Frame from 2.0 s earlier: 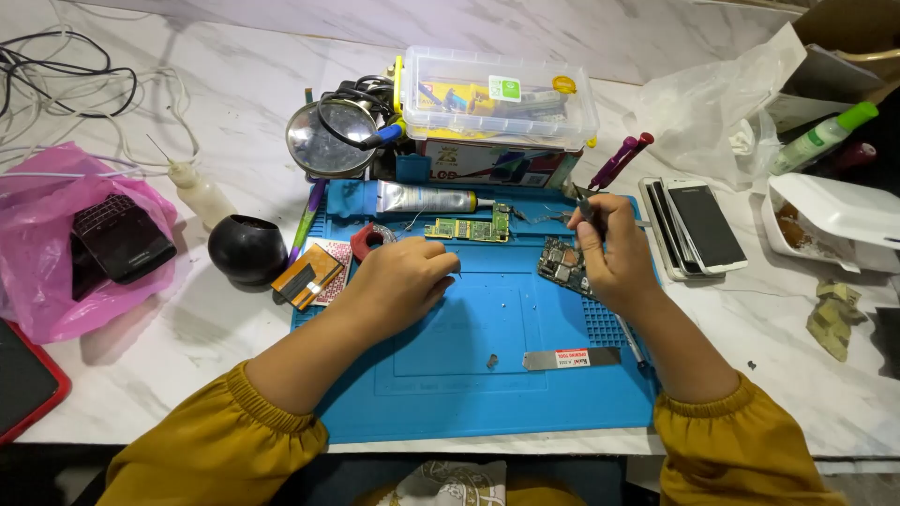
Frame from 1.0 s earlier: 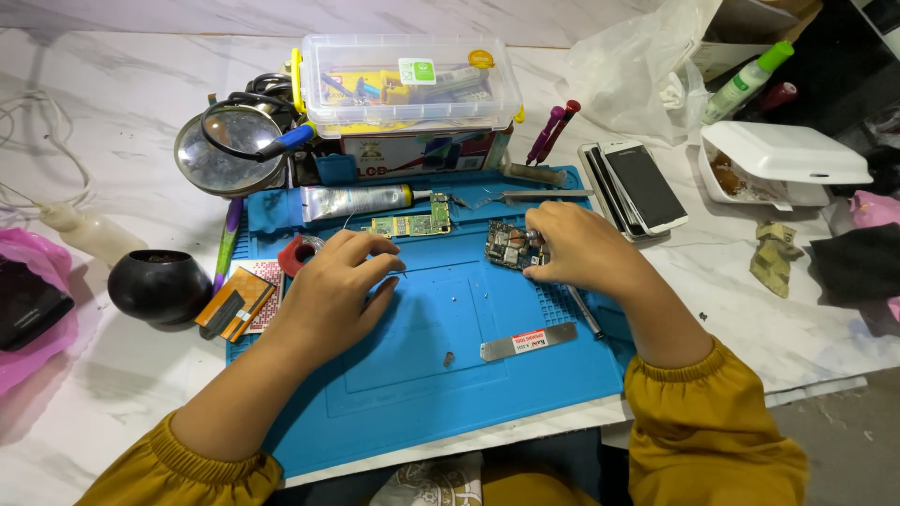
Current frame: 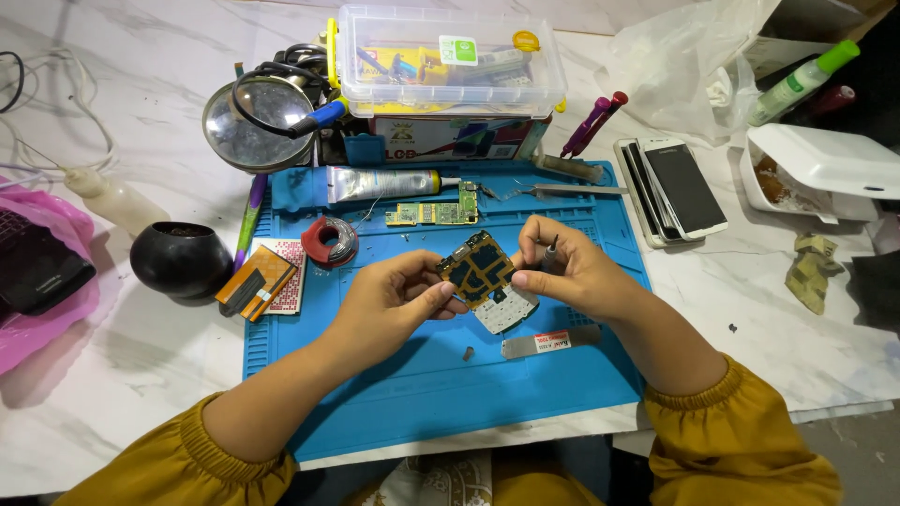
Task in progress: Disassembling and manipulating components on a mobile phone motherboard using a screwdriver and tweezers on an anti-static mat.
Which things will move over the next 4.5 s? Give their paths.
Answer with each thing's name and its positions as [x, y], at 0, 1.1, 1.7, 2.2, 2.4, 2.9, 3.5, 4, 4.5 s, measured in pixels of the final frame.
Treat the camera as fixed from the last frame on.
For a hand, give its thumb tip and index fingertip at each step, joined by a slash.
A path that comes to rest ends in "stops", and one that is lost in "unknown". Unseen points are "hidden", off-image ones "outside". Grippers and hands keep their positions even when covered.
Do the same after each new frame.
phone motherboard with white keypad: [487, 281] [457, 327] [422, 250] [442, 270] [438, 268] [456, 314] stops
silver precision screwdriver: [550, 254] [537, 221] [525, 273] [478, 342] [475, 356] [541, 241] [575, 183] [532, 246] [516, 281]
curved metal tweezers: [577, 190] [577, 190] [577, 190] [577, 190] [577, 190] [577, 190] [552, 174] [497, 274] [417, 280]
left hand: [450, 288]/[461, 275] [438, 330]/[444, 274] [440, 309]/[393, 183] [448, 325]/[428, 214] [445, 323]/[433, 217] [453, 374]/[490, 277] [445, 318]/[471, 261] [452, 304]/[478, 282] [435, 285]/[452, 246]
right hand: [509, 277]/[528, 266] [541, 229]/[543, 221] [514, 275]/[507, 276] [482, 361]/[462, 334] [483, 352]/[474, 348] [545, 248]/[527, 232] [593, 190]/[578, 180] [509, 263]/[509, 270] [490, 286]/[484, 303]

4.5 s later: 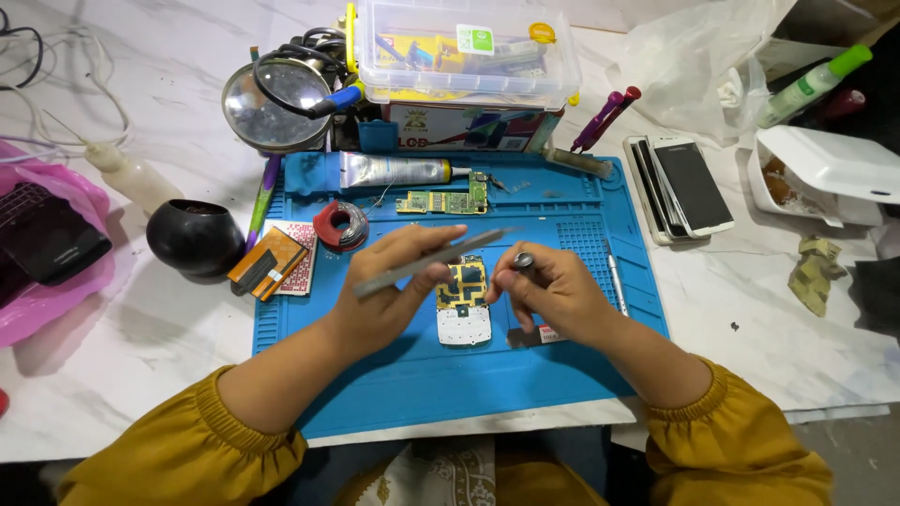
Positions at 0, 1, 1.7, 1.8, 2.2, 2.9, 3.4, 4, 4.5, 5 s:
silver precision screwdriver: [525, 267] [545, 272] [511, 327] [510, 326] [571, 250] [542, 304] [534, 312] [530, 316] stops
curved metal tweezers: [429, 261] [443, 283] [488, 281] [481, 284] [446, 287] [441, 307] stops
left hand: [447, 266]/[464, 230] [460, 289]/[463, 285] [470, 288]/[476, 284] [451, 286]/[455, 293] [433, 288]/[412, 289] [409, 310]/[418, 310] [414, 315]/[414, 322] [411, 315]/[410, 326] [417, 318]/[407, 335] [419, 314]/[415, 317]
right hand: [499, 271]/[492, 288] [504, 287]/[496, 275] [506, 291]/[496, 284] [502, 286]/[491, 284] [538, 258]/[545, 258] [504, 310]/[512, 310] [498, 319]/[505, 318] stops

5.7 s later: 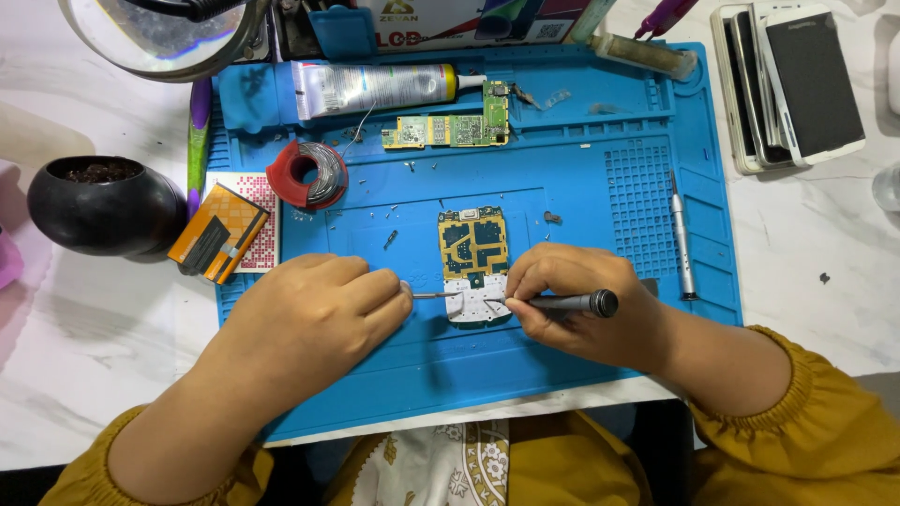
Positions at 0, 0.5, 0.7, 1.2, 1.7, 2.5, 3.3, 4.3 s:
silver precision screwdriver: [560, 302] [559, 303] [559, 303] [559, 301] [585, 282] [577, 283] stops
curved metal tweezers: [425, 295] [425, 298] [425, 298] [425, 298] [425, 299] [428, 295] [405, 250] [408, 293]
left hand: [387, 290]/[379, 313] [379, 291]/[375, 320] [378, 291]/[374, 322] [376, 291]/[370, 330] [374, 293]/[367, 334] [393, 288]/[382, 311] [367, 242]/[350, 272] [368, 283]/[356, 309]
right hand: [508, 304]/[525, 309] [508, 302]/[525, 308] [508, 304]/[525, 309] [511, 301]/[525, 306] [527, 282]/[541, 285] stops

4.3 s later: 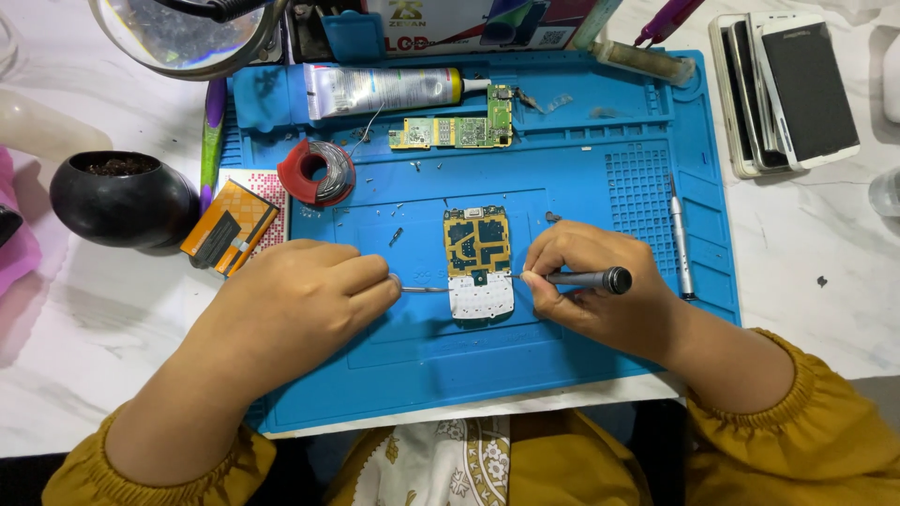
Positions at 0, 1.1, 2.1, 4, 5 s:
silver precision screwdriver: [574, 278] [584, 284] [566, 307] [562, 292] [557, 290]
curved metal tweezers: [413, 290] [415, 292] [415, 292] [370, 273] [370, 273]
right hand: [525, 280]/[540, 285] [529, 284]/[544, 289] [518, 303]/[536, 311] [519, 293]/[537, 308] [519, 302]/[527, 307]

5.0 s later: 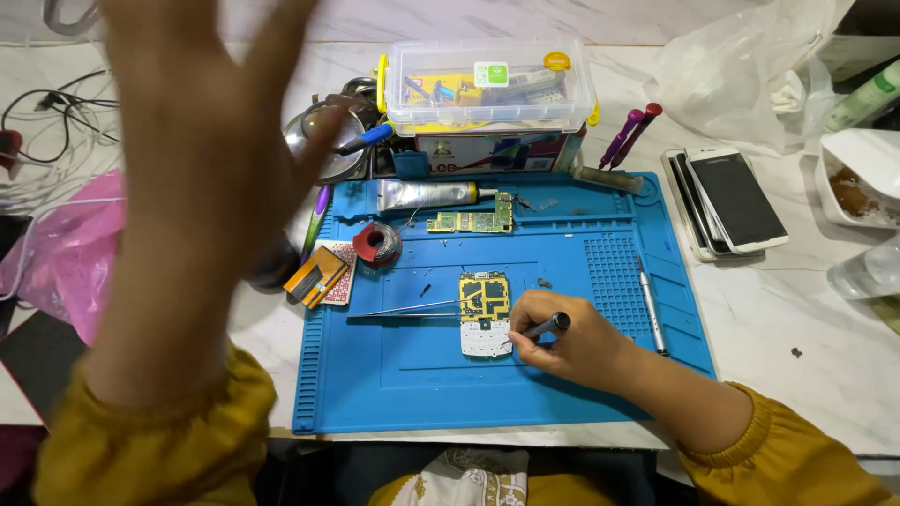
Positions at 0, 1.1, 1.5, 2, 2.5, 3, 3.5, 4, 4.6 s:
phone motherboard with white keypad: [485, 315] [485, 315] [484, 314] [463, 328] [483, 342] [468, 354] stops
silver precision screwdriver: [541, 327] [565, 283] [549, 288] [537, 308] [562, 285] [564, 286] [575, 270] [574, 270] [560, 278]
curved metal tweezers: [404, 311] [449, 278] hidden hidden hidden [457, 300] [453, 303] [436, 304] [436, 304]
right hand: [512, 336]/[518, 340] [554, 257]/[552, 285] [539, 266]/[529, 297] [541, 293]/[506, 319] [569, 259]/[544, 300] [576, 254]/[546, 295] [610, 240]/[560, 270] [609, 242]/[562, 268] [540, 267]/[538, 289]

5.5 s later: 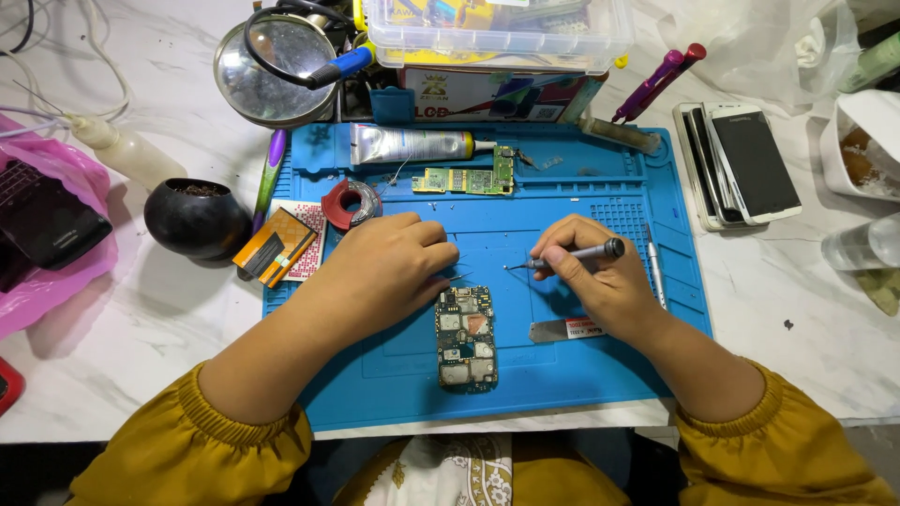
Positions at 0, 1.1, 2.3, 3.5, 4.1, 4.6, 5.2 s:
silver precision screwdriver: [568, 257] [548, 236] [517, 250] stops
curved metal tweezers: [450, 277] [441, 263] [519, 276] stops
left hand: [438, 279]/[445, 264] [434, 275]/[444, 259] [461, 285]/[460, 263] [449, 301]/[438, 296] stops
right hand: [546, 244]/[542, 267] [539, 248]/[540, 236] [547, 277]/[538, 265] [537, 282]/[539, 282] [539, 289]/[545, 288] [537, 290]/[541, 297] [534, 284]/[535, 285]

